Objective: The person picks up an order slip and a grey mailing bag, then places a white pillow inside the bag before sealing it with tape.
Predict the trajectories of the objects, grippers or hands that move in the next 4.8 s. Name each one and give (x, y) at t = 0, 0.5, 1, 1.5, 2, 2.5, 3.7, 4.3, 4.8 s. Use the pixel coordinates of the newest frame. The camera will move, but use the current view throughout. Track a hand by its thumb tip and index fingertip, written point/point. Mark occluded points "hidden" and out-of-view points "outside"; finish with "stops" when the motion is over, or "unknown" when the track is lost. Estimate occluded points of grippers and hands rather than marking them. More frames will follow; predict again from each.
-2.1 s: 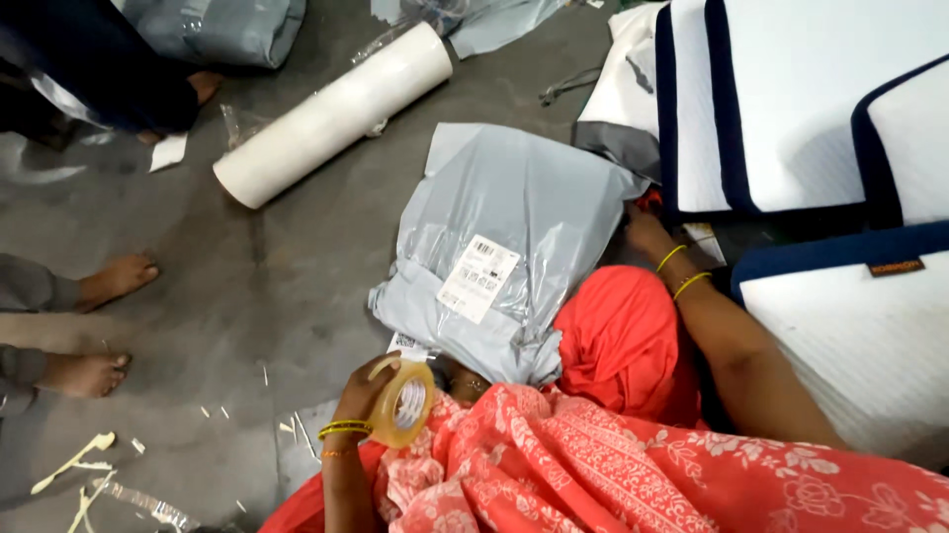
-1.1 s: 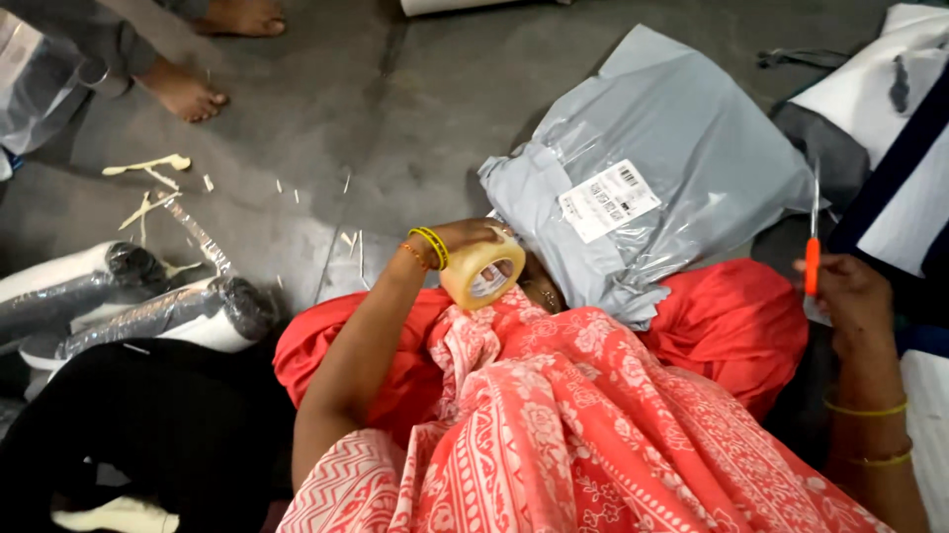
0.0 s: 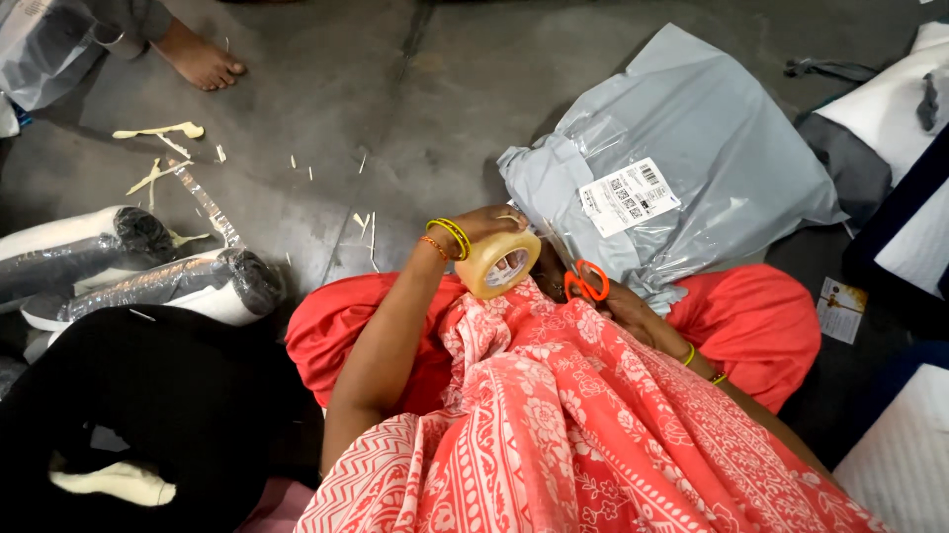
grey mailing bag with shipping label: (670, 172) (670, 172) (670, 172) (670, 166) (674, 156) (672, 220) (698, 227) stops
roll of clear packing tape: (500, 262) (497, 261) (495, 260) (458, 210) (444, 204) (427, 190) (596, 301) (419, 227) (439, 244)
orange-handled scissors: (580, 275) (581, 276) (783, 251) (823, 281) stops
left hand: (519, 230)/(526, 231) (516, 230)/(525, 227) (513, 247)/(528, 231) (449, 185)/(442, 168) (433, 176)/(419, 161) (414, 169)/(397, 149) (573, 330)/(621, 255) (456, 208)/(460, 205) (468, 231)/(462, 226)
right hand: (587, 269)/(574, 284) (596, 268)/(571, 290) (786, 266)/(794, 264) (586, 245)/(609, 204) (589, 215)/(580, 200) (715, 281)/(686, 267) (857, 230)/(843, 226) outside (894, 268)/(909, 279)

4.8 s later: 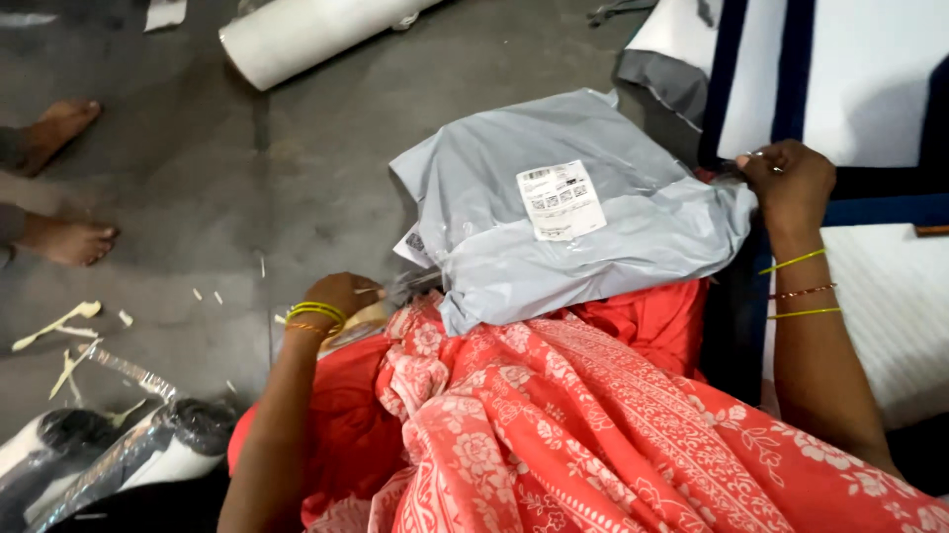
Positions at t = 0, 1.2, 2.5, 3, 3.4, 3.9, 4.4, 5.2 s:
grey mailing bag with shipping label: (560, 210) (484, 143) (539, 152) (529, 165) (531, 180) (524, 185) (531, 171) (531, 171)
roll of clear packing tape: (360, 318) (440, 222) (563, 165) (557, 173) (507, 222) (445, 360) (443, 354) (456, 348)
left hand: (381, 293)/(375, 291) (403, 193)/(411, 181) (567, 133)/(558, 104) (566, 132)/(564, 114) (524, 202)/(527, 170) (453, 335)/(464, 317) (450, 334)/(463, 314) (461, 331)/(472, 317)
right hand: (742, 161)/(758, 165) (610, 157)/(600, 149) (546, 226)/(519, 229) (622, 146)/(608, 126) (628, 154)/(589, 135) (633, 158)/(591, 139) (697, 206)/(700, 195) (720, 203)/(718, 208)

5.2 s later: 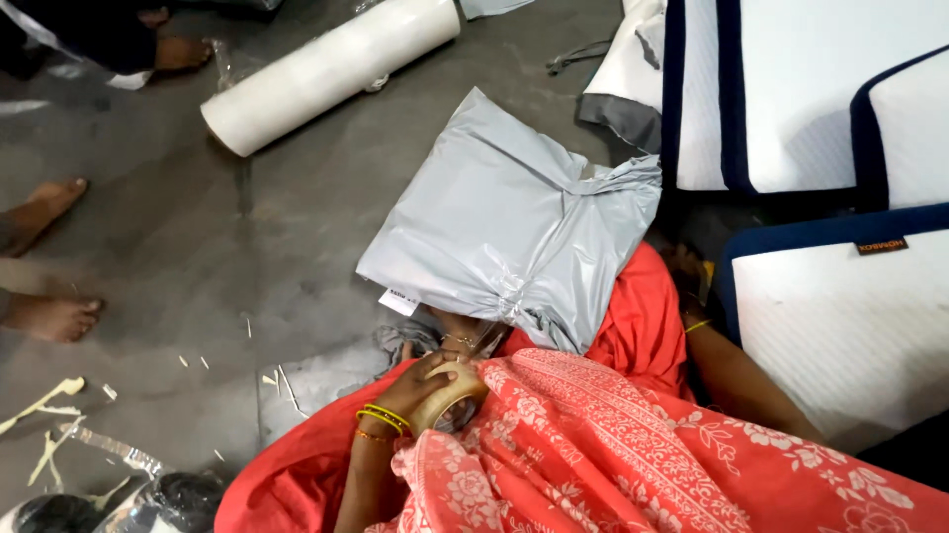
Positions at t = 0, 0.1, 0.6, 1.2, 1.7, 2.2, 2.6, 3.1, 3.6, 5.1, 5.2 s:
grey mailing bag with shipping label: (515, 225) (515, 225) (515, 225) (515, 225) (515, 225) (515, 225) (515, 225) (515, 225) (468, 225) outside outside
roll of clear packing tape: (448, 398) (449, 396) (449, 390) (436, 396) (438, 394) (435, 396) (423, 389) (368, 361) (362, 361) (354, 364) (354, 362)
orange-handled scissors: (680, 233) (680, 234) (681, 239) (585, 352) (533, 348) (565, 347) (677, 239) hidden hidden (605, 208) (605, 208)
left hand: (451, 380)/(461, 365) (454, 377)/(465, 360) (453, 371)/(462, 349) (445, 379)/(455, 363) (451, 379)/(458, 360) (451, 391)/(458, 366) (429, 391)/(435, 363) (351, 344)/(341, 333) (344, 343)/(333, 333) stops
right hand: (685, 238)/(684, 242) (684, 238)/(682, 244) (687, 248)/(679, 257) (576, 356)/(550, 369) (512, 355)/(500, 382) (572, 364)/(556, 363) (685, 254)/(696, 248) (514, 345)/(491, 329) (529, 346)/(514, 341) outside outside

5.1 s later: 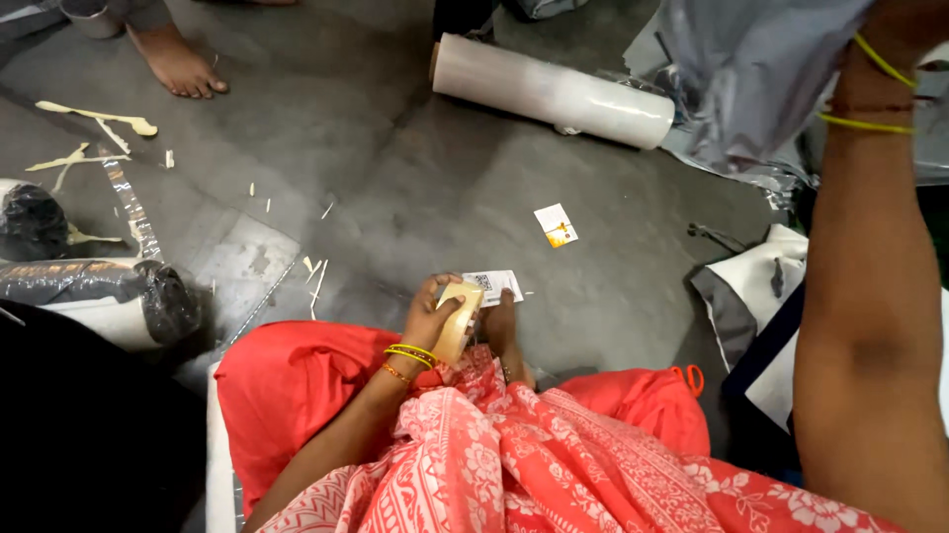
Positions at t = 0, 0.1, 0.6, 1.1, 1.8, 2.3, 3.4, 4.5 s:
grey mailing bag with shipping label: (764, 71) (721, 62) (828, 120) (828, 120) (828, 120) hidden hidden hidden
roll of clear packing tape: (458, 320) (459, 318) (481, 314) (501, 332) (518, 340) (532, 351) (610, 375) (598, 370)
left hand: (462, 299)/(458, 281) (462, 298)/(457, 282) (483, 306)/(481, 286) (505, 343)/(516, 317) (521, 347)/(532, 317) (545, 342)/(545, 325) (622, 370)/(627, 345) (600, 367)/(607, 328)
right hand: (828, 29)/(835, 10) outside (521, 279)/(518, 240) (538, 311)/(536, 305) (566, 312)/(577, 305) (585, 329)/(588, 319) (654, 358)/(650, 355) (653, 367)/(657, 369)

